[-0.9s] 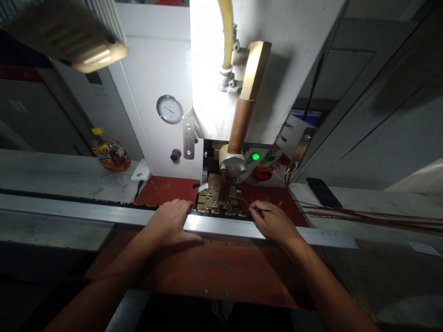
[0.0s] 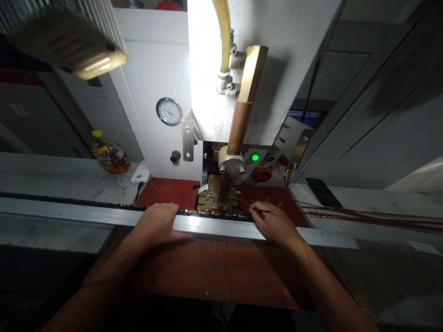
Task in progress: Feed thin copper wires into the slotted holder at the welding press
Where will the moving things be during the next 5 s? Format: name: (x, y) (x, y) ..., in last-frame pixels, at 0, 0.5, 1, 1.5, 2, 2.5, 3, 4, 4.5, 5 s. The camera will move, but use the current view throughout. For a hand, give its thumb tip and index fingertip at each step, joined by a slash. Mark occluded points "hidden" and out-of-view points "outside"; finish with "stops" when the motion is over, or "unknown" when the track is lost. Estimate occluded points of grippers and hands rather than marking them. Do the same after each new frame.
thin copper wire: (261, 211) (262, 206) (251, 206) (250, 208) (250, 208) (250, 208) (250, 209) (249, 210) (249, 212) (247, 218)
right hand: (252, 209)/(250, 215) (249, 205)/(248, 210) (239, 206)/(238, 209) (239, 208)/(237, 211) (238, 208)/(236, 211) (238, 209)/(237, 211) (238, 209)/(237, 212) (238, 209)/(237, 213) (238, 210)/(237, 215) (239, 214)/(236, 219)

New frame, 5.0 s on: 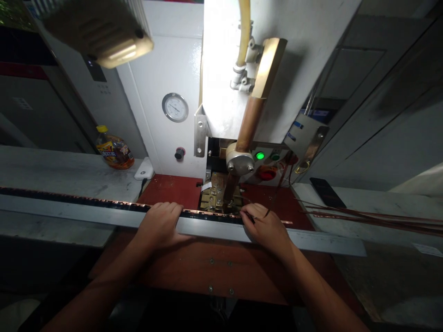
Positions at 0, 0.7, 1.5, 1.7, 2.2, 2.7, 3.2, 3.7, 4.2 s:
long aluminium slotted holder: (201, 226) (202, 227) (205, 228) (206, 228) (209, 229) stops
thin copper wire: (252, 216) (252, 217) (256, 219) (259, 218) (263, 219) (267, 219) (266, 218) stops
left hand: (196, 235)/(180, 217) (194, 234)/(182, 217) (200, 237)/(185, 217) (204, 238)/(188, 217) (207, 239)/(192, 218) (211, 239)/(193, 220) stops
right hand: (243, 212)/(240, 217) (244, 214)/(242, 218) (248, 215)/(246, 219) (251, 214)/(248, 218) (255, 215)/(252, 219) (258, 215)/(255, 217) stops

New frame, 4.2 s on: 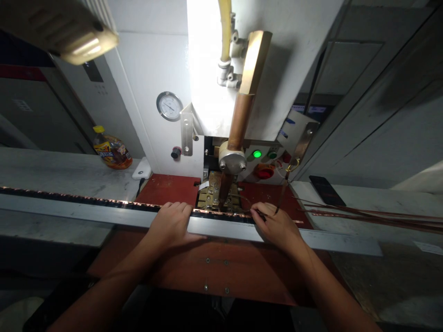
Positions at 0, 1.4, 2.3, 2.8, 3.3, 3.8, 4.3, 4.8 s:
thin copper wire: (262, 214) (261, 207) (261, 206) (262, 207) (261, 207) (265, 204) (256, 203) (249, 206)
left hand: (207, 236)/(190, 217) (207, 233)/(190, 214) (206, 235)/(191, 213) (190, 236)/(183, 203) (185, 232)/(178, 209) stops
right hand: (254, 210)/(251, 214) (251, 206)/(249, 211) (251, 206)/(249, 210) (251, 206)/(249, 210) (251, 205)/(249, 210) (253, 203)/(250, 208) (242, 201)/(240, 205) (237, 205)/(236, 208)

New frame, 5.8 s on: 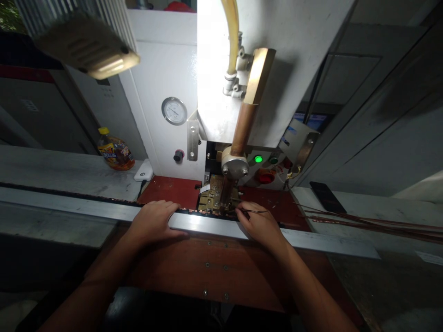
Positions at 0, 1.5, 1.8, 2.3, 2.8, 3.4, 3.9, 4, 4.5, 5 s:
long aluminium slotted holder: (207, 224) (207, 224) (206, 225) (206, 230) (206, 232) (208, 232) (212, 233) (212, 233) stops
thin copper wire: (250, 211) (251, 211) (252, 212) (249, 219) (250, 220) (252, 220) (258, 221) (259, 221) (263, 221) (264, 221)
left hand: (185, 233)/(179, 212) (186, 233)/(178, 212) (185, 234)/(178, 213) (181, 234)/(176, 217) (182, 235)/(177, 215) (183, 234)/(178, 215) (190, 236)/(183, 215) (191, 236)/(185, 215) (197, 237)/(188, 217) (198, 238)/(189, 217)
right hand: (238, 210)/(236, 212) (241, 209)/(240, 212) (242, 210)/(241, 212) (242, 215)/(240, 220) (242, 215)/(240, 220) (245, 215)/(242, 219) (251, 215)/(249, 220) (252, 215)/(250, 220) (256, 215)/(254, 220) (258, 216)/(255, 220)

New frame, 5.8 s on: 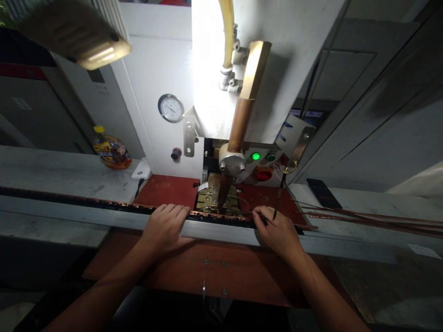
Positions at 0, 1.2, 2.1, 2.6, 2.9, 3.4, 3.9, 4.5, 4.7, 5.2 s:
thin copper wire: (263, 218) (262, 217) (261, 210) (261, 209) (260, 208) (263, 205) (257, 204) (250, 206) stops
right hand: (256, 213)/(253, 216) (255, 212)/(253, 215) (253, 207)/(251, 211) (252, 207)/(250, 210) (251, 207)/(249, 210) (252, 204)/(249, 208) (243, 203)/(241, 206) (238, 206)/(235, 207) stops

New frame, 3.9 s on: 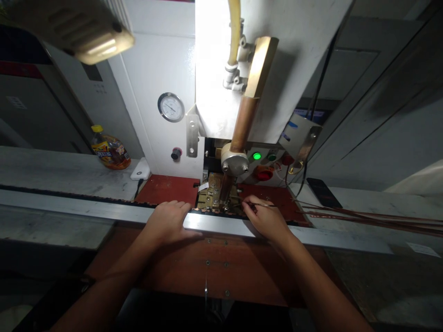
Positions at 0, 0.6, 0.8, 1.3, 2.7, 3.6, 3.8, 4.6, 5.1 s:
thin copper wire: (259, 204) (251, 206) (251, 206) (252, 207) (249, 209) (250, 208) (250, 208) (249, 209) (249, 215)
left hand: (202, 234)/(189, 214) (202, 233)/(189, 214) (203, 234)/(189, 215) (202, 234)/(189, 215) (192, 234)/(185, 209) (186, 233)/(179, 213) (183, 231)/(178, 213) (184, 232)/(177, 214) (182, 232)/(175, 215)
right hand: (245, 203)/(242, 206) (239, 206)/(237, 208) (239, 206)/(237, 208) (239, 207)/(237, 209) (239, 208)/(237, 210) (239, 207)/(237, 210) (239, 208)/(237, 209) (239, 208)/(237, 210) (241, 211)/(238, 215)

